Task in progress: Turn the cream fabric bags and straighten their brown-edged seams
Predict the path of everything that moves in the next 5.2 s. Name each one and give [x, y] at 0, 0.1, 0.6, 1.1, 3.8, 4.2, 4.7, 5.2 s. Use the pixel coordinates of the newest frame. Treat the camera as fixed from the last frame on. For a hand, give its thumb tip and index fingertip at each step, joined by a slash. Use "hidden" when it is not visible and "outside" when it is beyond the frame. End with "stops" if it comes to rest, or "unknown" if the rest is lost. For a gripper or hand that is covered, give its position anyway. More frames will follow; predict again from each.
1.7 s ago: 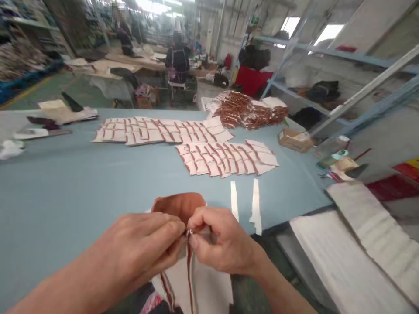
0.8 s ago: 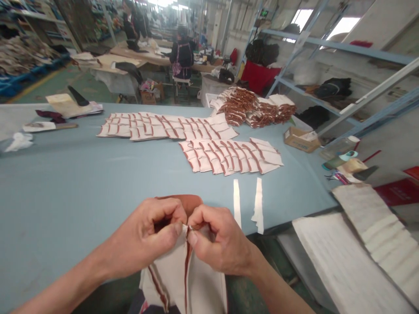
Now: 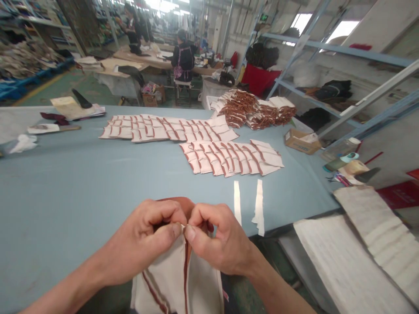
cream fabric bag with brown lining: [178, 269] [180, 268] [186, 266] [192, 253] [188, 245] [184, 243] [194, 230] [186, 213]
left hand: [177, 224]/[167, 246] [176, 227]/[167, 244] [191, 234]/[171, 248] [184, 230]/[181, 247] [183, 223]/[170, 237] [183, 220]/[174, 229] [183, 219]/[164, 236] unknown
right hand: [184, 236]/[198, 242] [183, 237]/[198, 242] [191, 235]/[191, 239] [200, 223]/[194, 231] [200, 225]/[194, 231] [197, 226]/[194, 232] [205, 220]/[210, 222] [204, 212]/[218, 213]

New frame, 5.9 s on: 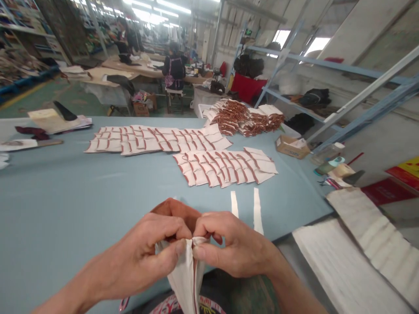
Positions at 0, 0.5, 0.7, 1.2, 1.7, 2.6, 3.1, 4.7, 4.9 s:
cream fabric bag with brown lining: [183, 262] [185, 267] [185, 271] [186, 270] [186, 259] [185, 257] [183, 268] [187, 222] hidden
left hand: [180, 239]/[175, 261] [184, 247]/[172, 268] [182, 246]/[171, 269] [180, 244]/[178, 266] [182, 236]/[178, 255] [182, 239]/[168, 257] [179, 247]/[171, 270] unknown
right hand: [192, 252]/[204, 255] [195, 249]/[200, 256] [194, 248]/[199, 256] [195, 244]/[195, 248] [193, 240]/[195, 245] [183, 239]/[190, 239] [182, 258]/[186, 245] [211, 257]/[202, 241] [235, 256]/[230, 250]

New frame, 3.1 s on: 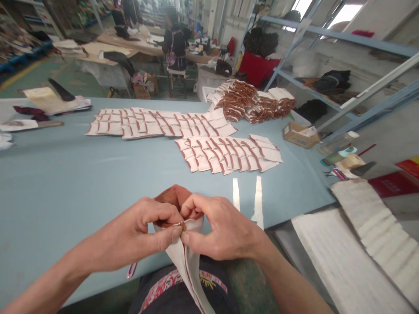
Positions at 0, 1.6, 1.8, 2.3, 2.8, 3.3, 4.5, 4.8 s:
cream fabric bag with brown lining: [183, 247] [184, 207] hidden hidden hidden [195, 220] [183, 226] [183, 226]
white tape strip: [236, 195] [236, 195] [236, 195] [236, 195] [282, 192] [273, 190] [258, 181] [254, 182]
stack of white tape strips: [236, 195] [236, 195] [236, 195] [236, 195] [282, 192] [273, 191] [256, 181] [253, 180]
right hand: [183, 238]/[186, 225] [211, 237]/[203, 223] [234, 238]/[229, 232] [240, 241]/[238, 228] [232, 239]/[233, 234] [227, 229]/[226, 231] [223, 215]/[222, 216] [225, 214]/[222, 219]

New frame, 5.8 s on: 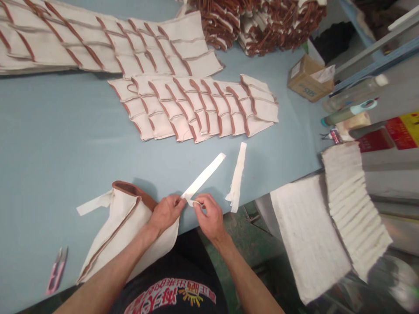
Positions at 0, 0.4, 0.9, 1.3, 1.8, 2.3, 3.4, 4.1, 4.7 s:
cream fabric bag with brown lining: [126, 227] [126, 227] [126, 227] [126, 227] [126, 227] [126, 227] [126, 227] [126, 227] [101, 241]
white tape strip: [200, 181] [208, 176] [212, 170] [216, 161] [264, 125] [155, 169] [112, 250] outside hidden
stack of white tape strips: [204, 175] [202, 174] [201, 176] [199, 177] [196, 183] [181, 201] [188, 195] stops
right hand: [197, 202]/[194, 206] [227, 166]/[226, 171] [246, 136]/[250, 134] [260, 120]/[264, 119] [277, 106]/[274, 124] [98, 165]/[147, 178] [151, 252]/[159, 252] unknown

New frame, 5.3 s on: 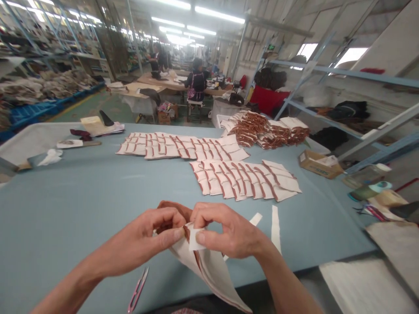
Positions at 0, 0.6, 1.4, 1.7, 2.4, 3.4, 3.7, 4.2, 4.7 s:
cream fabric bag with brown lining: [193, 253] [189, 267] [186, 265] [186, 261] [185, 256] [180, 267] [181, 284] [179, 278] [196, 273]
white tape strip: [196, 240] [220, 241] [206, 244] [207, 241] [204, 239] [205, 275] [197, 297] outside outside
left hand: [187, 228]/[176, 244] [192, 230]/[184, 258] [194, 231]/[178, 258] [193, 230]/[185, 257] [191, 224]/[181, 249] [178, 251]/[173, 267] [180, 258]/[180, 273] [191, 277]/[193, 293] unknown
right hand: [198, 237]/[208, 243] [216, 228]/[227, 251] [196, 240]/[203, 256] [195, 236]/[205, 253] [196, 233]/[200, 240] [183, 260]/[196, 257] [185, 259]/[195, 272] [204, 275]/[205, 241] [207, 285]/[222, 296]

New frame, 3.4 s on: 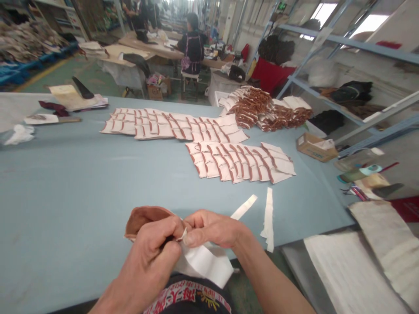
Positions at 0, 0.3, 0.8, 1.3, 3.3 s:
cream fabric bag with brown lining: [177, 244] [178, 266] [186, 294] [210, 298] [190, 280]
white tape strip: [204, 262] [197, 284] outside outside [202, 306]
left hand: [174, 238]/[169, 255] [176, 246]/[177, 260] [190, 270]/[193, 286] unknown
right hand: [180, 252]/[194, 242] [182, 251]/[193, 256] [206, 270]/[205, 232] [208, 278]/[227, 291] [208, 255]/[207, 267]

